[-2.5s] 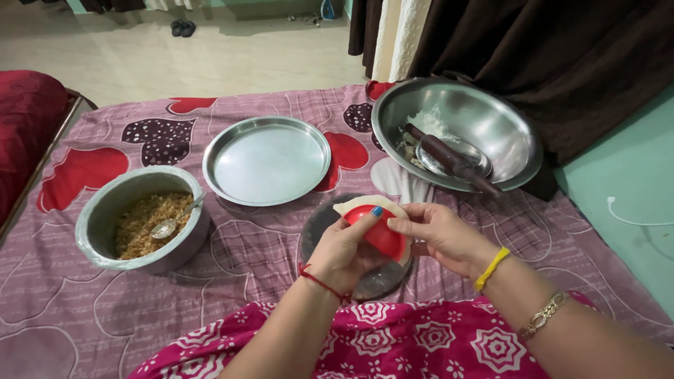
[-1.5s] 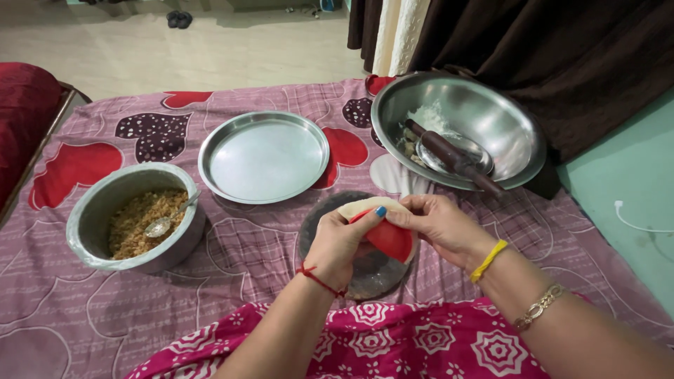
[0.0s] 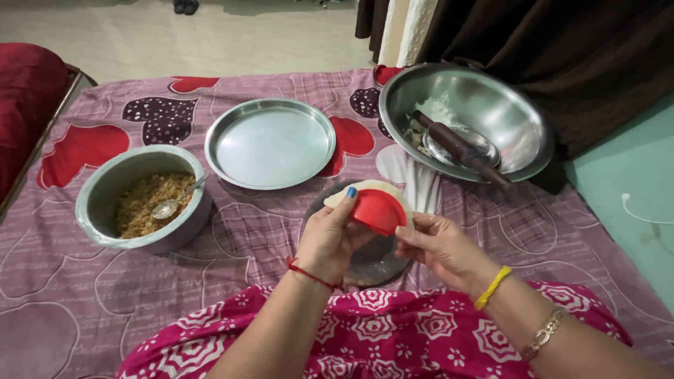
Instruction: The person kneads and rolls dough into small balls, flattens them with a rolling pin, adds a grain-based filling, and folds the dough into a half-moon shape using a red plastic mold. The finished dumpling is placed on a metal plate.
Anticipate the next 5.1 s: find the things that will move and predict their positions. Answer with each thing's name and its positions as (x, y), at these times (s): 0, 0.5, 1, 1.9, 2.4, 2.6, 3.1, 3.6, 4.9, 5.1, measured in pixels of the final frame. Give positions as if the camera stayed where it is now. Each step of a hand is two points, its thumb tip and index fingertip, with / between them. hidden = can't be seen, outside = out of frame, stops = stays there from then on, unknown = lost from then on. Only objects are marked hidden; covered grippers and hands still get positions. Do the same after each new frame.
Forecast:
red plastic dumpling mold: (377, 212) (393, 234) (389, 233) (383, 237) (387, 239) (383, 238) (374, 229) (377, 204) (391, 151) (394, 154)
half-moon dough dumpling: (383, 193) (396, 210) (402, 212) (397, 220) (406, 238) (402, 238) hidden hidden hidden hidden
dough trimming scrap: hidden hidden hidden hidden hidden hidden (391, 247) (395, 225) hidden hidden
left hand: (351, 193)/(365, 195) (374, 206)/(383, 210) (382, 207)/(387, 204) (382, 211)/(387, 207) (390, 216)/(396, 207) (387, 212)/(395, 203) (369, 201)/(379, 203) (359, 181)/(377, 183) (375, 136)/(376, 134) (381, 138)/(382, 136)
right hand: (404, 229)/(396, 226) (409, 220)/(396, 221) (406, 217)/(398, 219) (397, 220)/(393, 218) (385, 206)/(368, 202) (384, 206)/(372, 202) (394, 221)/(384, 211) (393, 233)/(388, 208) (435, 111)/(438, 103) (435, 111)/(435, 110)

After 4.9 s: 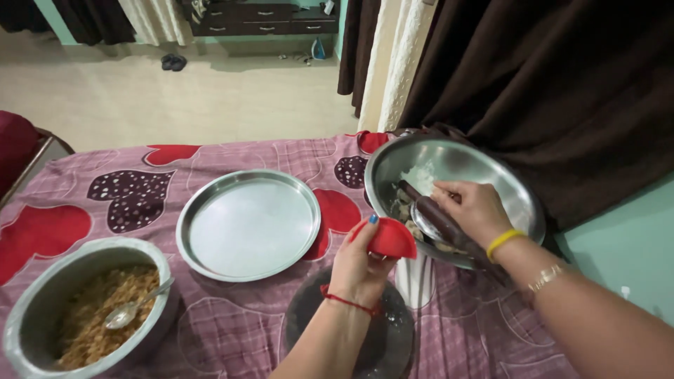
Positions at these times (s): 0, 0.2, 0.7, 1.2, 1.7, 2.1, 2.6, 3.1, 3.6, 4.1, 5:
red plastic dumpling mold: (388, 238) (391, 237) (400, 246) (397, 253) (385, 257) (364, 308) (355, 373) outside outside (348, 370) (335, 353)
half-moon dough dumpling: hidden hidden hidden hidden hidden hidden (373, 330) (369, 344) (373, 343) (385, 337) (390, 323)
left hand: (369, 222)/(370, 217) (376, 225)/(377, 219) (394, 240)/(400, 234) (393, 249)/(396, 241) (372, 243)/(377, 235) (370, 292)/(372, 278) (344, 332)/(358, 306) (349, 354)/(355, 317) (358, 353)/(361, 320) (349, 339)/(357, 319) (321, 340)/(324, 320)
right hand: (434, 195)/(436, 184) (434, 191)/(433, 188) (420, 256)/(411, 245) (410, 256)/(405, 250) (405, 266)/(400, 253) (390, 318)/(387, 308) (403, 324)/(392, 324) (386, 328)/(377, 309) (380, 342)/(368, 319) (381, 329)/(370, 317) (398, 309)/(378, 298)

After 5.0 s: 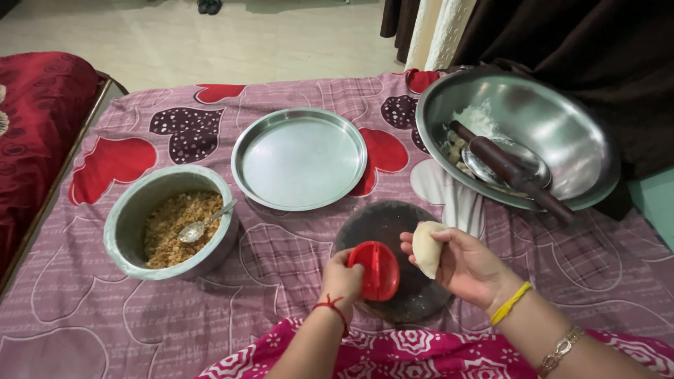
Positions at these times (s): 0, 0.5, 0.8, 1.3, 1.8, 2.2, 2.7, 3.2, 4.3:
red plastic dumpling mold: (374, 271) (386, 280) stops
half-moon dough dumpling: (427, 247) (421, 239) (415, 231) (405, 244) (410, 237) (404, 241) (399, 236) (402, 238) (282, 200)
left hand: (358, 264)/(360, 249) (371, 249)/(366, 233) (394, 242)/(393, 243) (382, 234)/(380, 233) (387, 234)/(389, 228) (383, 231)/(383, 221) (378, 231)/(380, 223) (377, 235)/(381, 224) (389, 241)/(364, 220)
right hand: (436, 234)/(415, 226) (433, 229)/(420, 219) (425, 227)/(412, 217) (417, 235)/(405, 225) (423, 231)/(413, 221) (412, 235)/(403, 224) (414, 231)/(405, 220) (417, 233)/(405, 221) (280, 197)/(283, 190)

